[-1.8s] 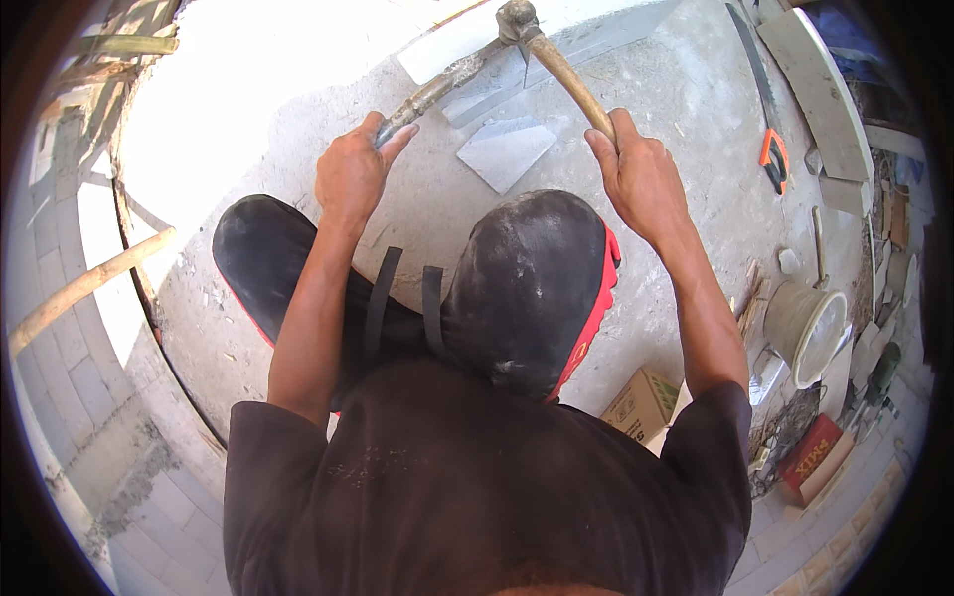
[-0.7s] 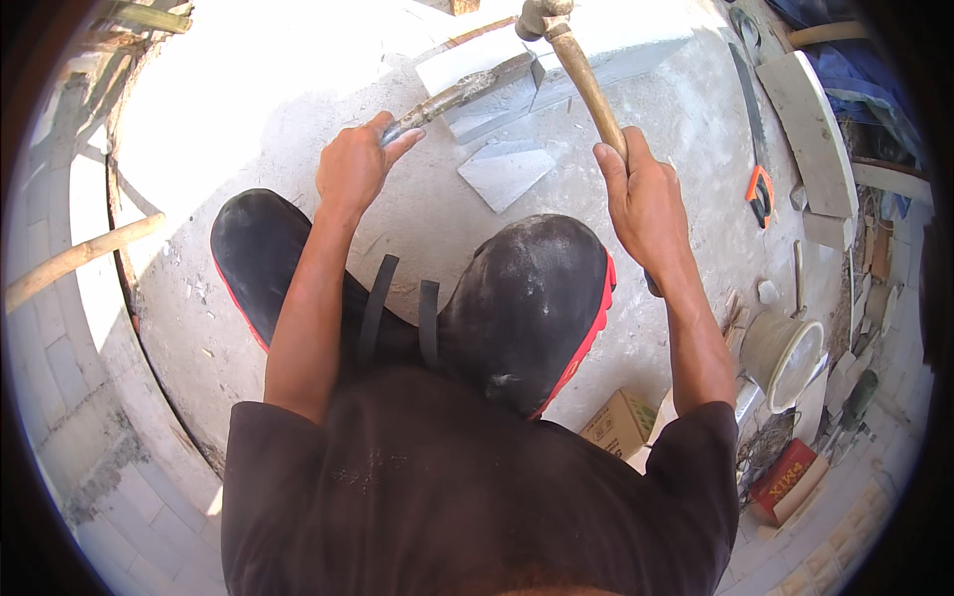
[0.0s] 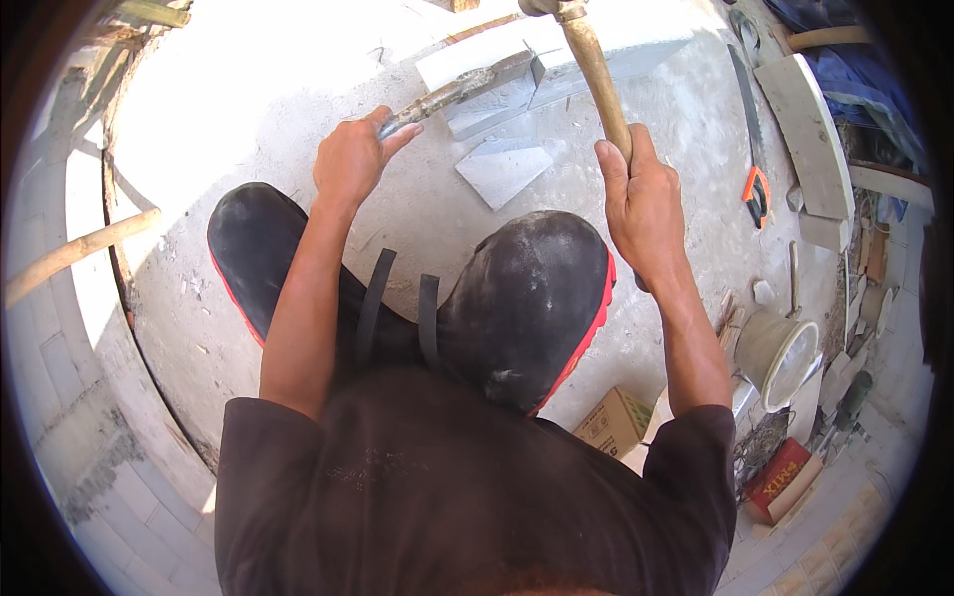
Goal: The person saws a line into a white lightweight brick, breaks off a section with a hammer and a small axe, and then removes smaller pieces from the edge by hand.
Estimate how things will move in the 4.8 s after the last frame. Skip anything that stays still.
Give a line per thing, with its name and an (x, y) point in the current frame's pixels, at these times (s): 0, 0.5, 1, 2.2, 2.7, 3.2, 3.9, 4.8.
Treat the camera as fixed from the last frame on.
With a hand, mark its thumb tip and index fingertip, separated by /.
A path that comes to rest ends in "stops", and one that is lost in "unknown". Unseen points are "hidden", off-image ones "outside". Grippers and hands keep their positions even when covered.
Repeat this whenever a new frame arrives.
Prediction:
wooden-handled hammer: (599, 82) (571, 89) (609, 80) (613, 85) (701, 180) (664, 205) (606, 154) (612, 150)
small axe with metal handle: (461, 88) (463, 86) (465, 87) (464, 87) (451, 145) (452, 112) stops
left hand: (420, 128)/(389, 126) (421, 126)/(391, 125) (421, 128)/(390, 126) (419, 126)/(390, 123) (407, 173)/(377, 171) (407, 156)/(373, 157) stops
right hand: (598, 146)/(619, 164) (590, 142)/(613, 154) (592, 138)/(612, 155) (593, 137)/(611, 157) (667, 221)/(658, 235) (631, 239)/(628, 247) (570, 187)/(581, 192) (570, 186)/(580, 191)

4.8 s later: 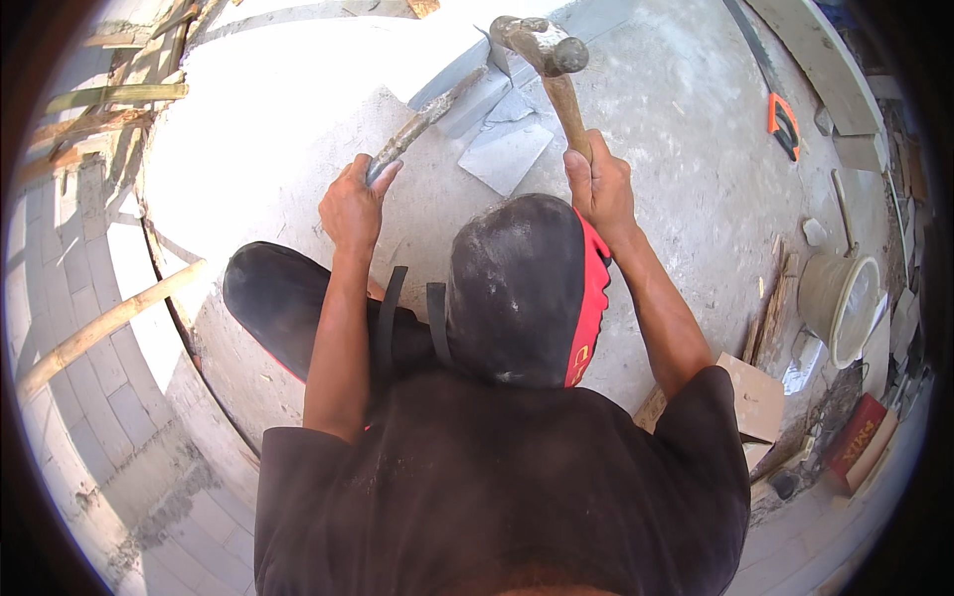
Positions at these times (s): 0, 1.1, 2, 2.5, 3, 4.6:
wooden-handled hammer: (565, 101) (659, 187) (666, 211) stops
small axe with metal handle: (429, 113) (485, 175) (481, 224) (623, 145) (620, 159) (643, 109)
large white lightweight brick: (499, 37) (499, 37) (514, 34) (515, 42) (529, 48) (534, 48)
large flat brick fragment: (504, 155) (504, 155) (504, 155) (664, 104) (746, 96) (746, 96)
left hand: (398, 163)/(367, 174) (454, 212)/(432, 216) (443, 88)/(413, 55) (456, 93)/(418, 78) (535, 121)/(479, 115) (522, 74)/(504, 85)
right hand: (555, 153)/(571, 156) (633, 202)/(649, 198) (508, 247)/(514, 245) (609, 167)/(620, 168) (618, 188)/(621, 184) (636, 141)/(642, 132)

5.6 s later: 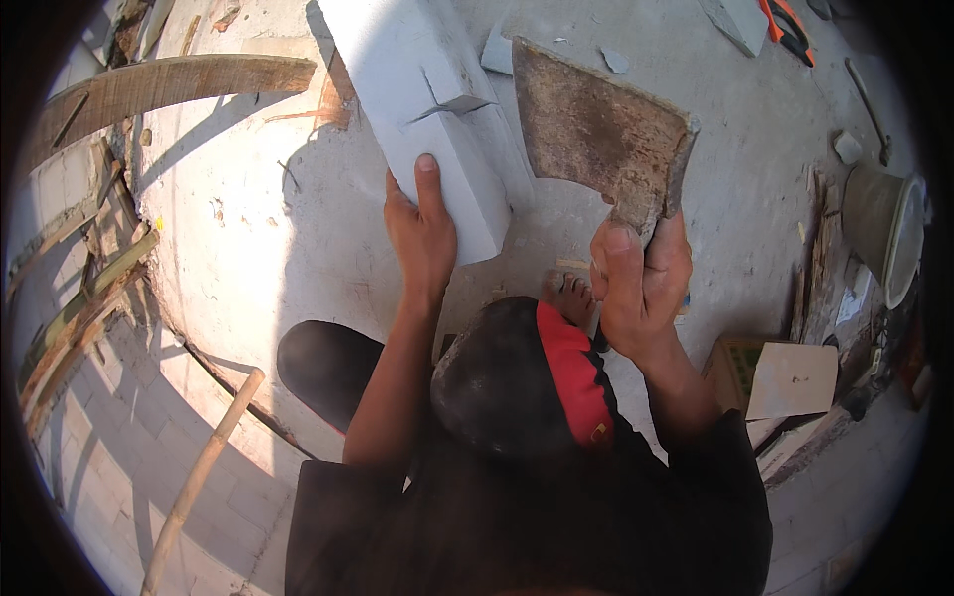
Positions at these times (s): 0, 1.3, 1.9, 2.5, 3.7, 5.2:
small axe with metal handle: (619, 156) (539, 166) (532, 168) (546, 157) (615, 168) (615, 168)
large white lightweight brick: (425, 107) (421, 108) (426, 107) (431, 116) (414, 99) (431, 127)
left hand: (426, 152)/(424, 151) (422, 154)/(417, 153) (425, 147)/(423, 151) (428, 136)/(416, 138) (438, 158)/(382, 131) (445, 202)/(415, 192)
right hand: (587, 223)/(594, 196) (544, 195)/(563, 183) (544, 194)/(565, 182) (543, 180)/(561, 183) (495, 189)/(486, 156) (521, 235)/(568, 181)

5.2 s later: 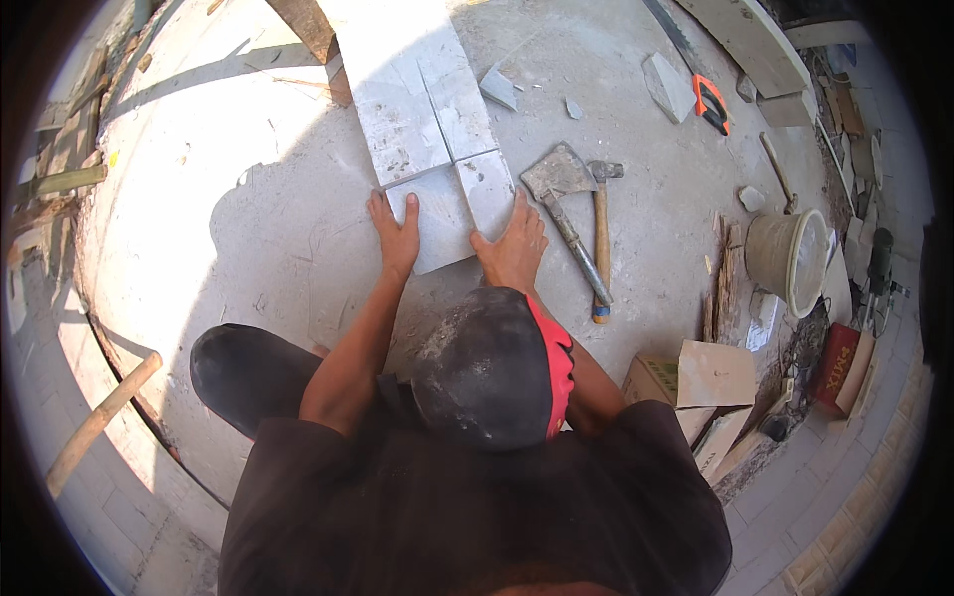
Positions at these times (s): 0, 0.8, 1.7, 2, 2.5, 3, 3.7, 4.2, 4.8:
large white lightweight brick: (425, 127) (409, 134) stops
small wedge-shaped brick fragment: (499, 88) (499, 88) (499, 88) (617, 67) (605, 60) (626, 90) (649, 100) (651, 88) (652, 82)
left hand: (412, 198)/(381, 188) (388, 189)/(353, 179) (386, 202)/(353, 195) (384, 203)/(350, 195) stops
right hand: (476, 231)/(526, 190) (476, 202)/(497, 170) (624, 114)/(623, 111) (611, 98)/(625, 83) (594, 68)/(614, 53) (619, 113)/(649, 113) (661, 111)/(642, 94) (633, 100)/(665, 100) (651, 99)/(661, 98)

